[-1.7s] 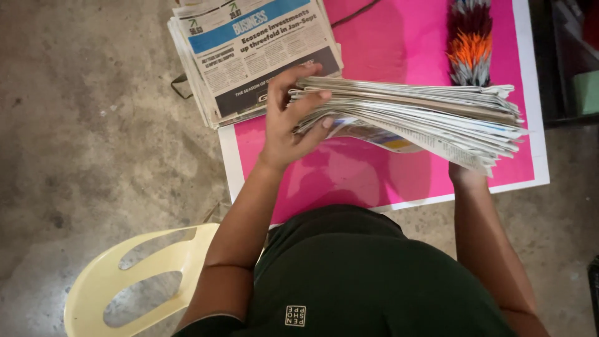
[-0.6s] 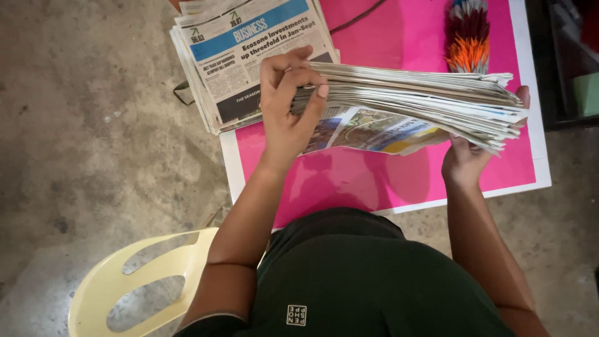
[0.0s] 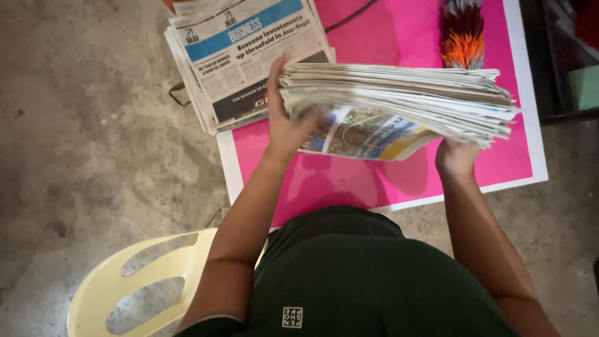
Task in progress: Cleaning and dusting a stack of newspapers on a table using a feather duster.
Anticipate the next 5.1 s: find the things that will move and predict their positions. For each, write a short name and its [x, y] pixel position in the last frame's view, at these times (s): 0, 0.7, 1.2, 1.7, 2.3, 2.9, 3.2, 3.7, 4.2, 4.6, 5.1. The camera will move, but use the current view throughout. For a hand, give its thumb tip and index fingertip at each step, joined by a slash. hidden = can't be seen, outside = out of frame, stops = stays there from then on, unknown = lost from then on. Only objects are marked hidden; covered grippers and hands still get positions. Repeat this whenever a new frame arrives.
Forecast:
newspaper stack with Filinvest headline: [395, 105] [430, 120] [371, 84] [346, 91] [372, 114] [383, 135] [375, 127] [286, 179] [263, 166] [280, 159] [280, 159]
Business newspaper with blue banner: [250, 56] [250, 56] [250, 56] [250, 56] [250, 56] [250, 56] [250, 56] [250, 56] [250, 56] [254, 55] [339, 45]
left hand: [329, 107]/[286, 60] [349, 126]/[333, 77] [302, 95]/[291, 88] [293, 119]/[292, 114] [286, 141]/[277, 114] [276, 133]/[290, 130] [304, 145]/[293, 128] [233, 174]/[237, 188] [226, 153]/[205, 150] [268, 106]/[268, 95] [330, 107]/[339, 100]
right hand: [448, 122]/[468, 101] [486, 127]/[489, 105] [380, 129]/[430, 104] [424, 125]/[388, 138] [404, 152]/[419, 126] [419, 160]/[434, 139] [415, 145]/[426, 134] [350, 162]/[360, 158] [333, 152]/[352, 145] [397, 177]/[418, 161] [469, 148]/[490, 139]

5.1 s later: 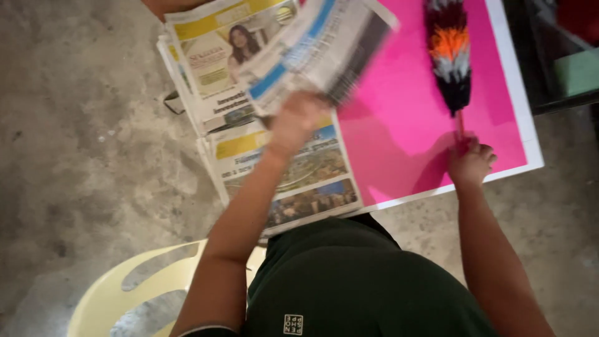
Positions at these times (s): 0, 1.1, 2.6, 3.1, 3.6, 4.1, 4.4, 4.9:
Business newspaper with blue banner: [323, 54] [386, 105] [341, 87] [379, 85] [375, 89] [375, 95] [360, 72] [403, 102]
multicolored feather duster: [452, 66] [413, 122] [407, 61] [404, 106] [352, 122] [362, 128] [436, 62] [494, 60]
left hand: [317, 115]/[326, 108] [339, 135]/[315, 103] [281, 160]/[264, 151] [296, 165]/[287, 159] [311, 163]/[300, 144] [301, 124]/[298, 116] [294, 94]/[289, 97] [359, 188]/[369, 184]
right hand: [456, 147]/[476, 138] [462, 190]/[459, 173] [421, 157]/[422, 151] [446, 182]/[447, 161] [417, 182]/[409, 168] [426, 185]/[424, 174] [437, 163]/[437, 165] [438, 164]/[451, 169]

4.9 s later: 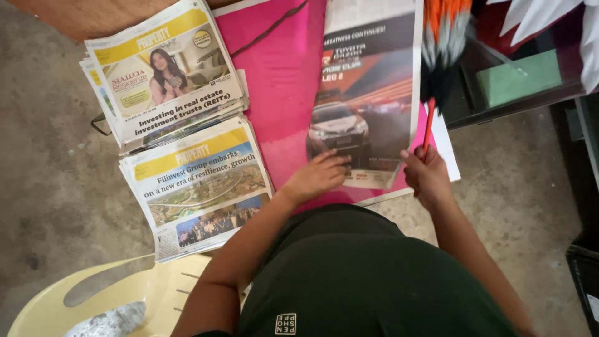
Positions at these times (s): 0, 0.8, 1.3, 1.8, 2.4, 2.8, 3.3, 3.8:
Business newspaper with blue banner: [367, 94] [353, 109] [355, 120] [329, 93] [330, 102] [331, 108] stops
multicolored feather duster: [442, 47] [409, 59] [454, 50] [462, 77] [430, 71] [265, 111] [385, 54] [458, 97]
left hand: [335, 182]/[344, 177] [371, 155]/[366, 138] [286, 115]/[289, 111] [223, 139]/[208, 138] [217, 159]/[222, 160] [221, 155]/[228, 151] [214, 146]/[221, 145] [216, 142]/[220, 145]
right hand: [406, 152]/[418, 156] [369, 180]/[374, 161] [408, 149]/[410, 146] [441, 147]/[450, 153] [434, 148]/[438, 154] [344, 161]/[327, 143] [400, 155]/[400, 146] [448, 187]/[454, 177]

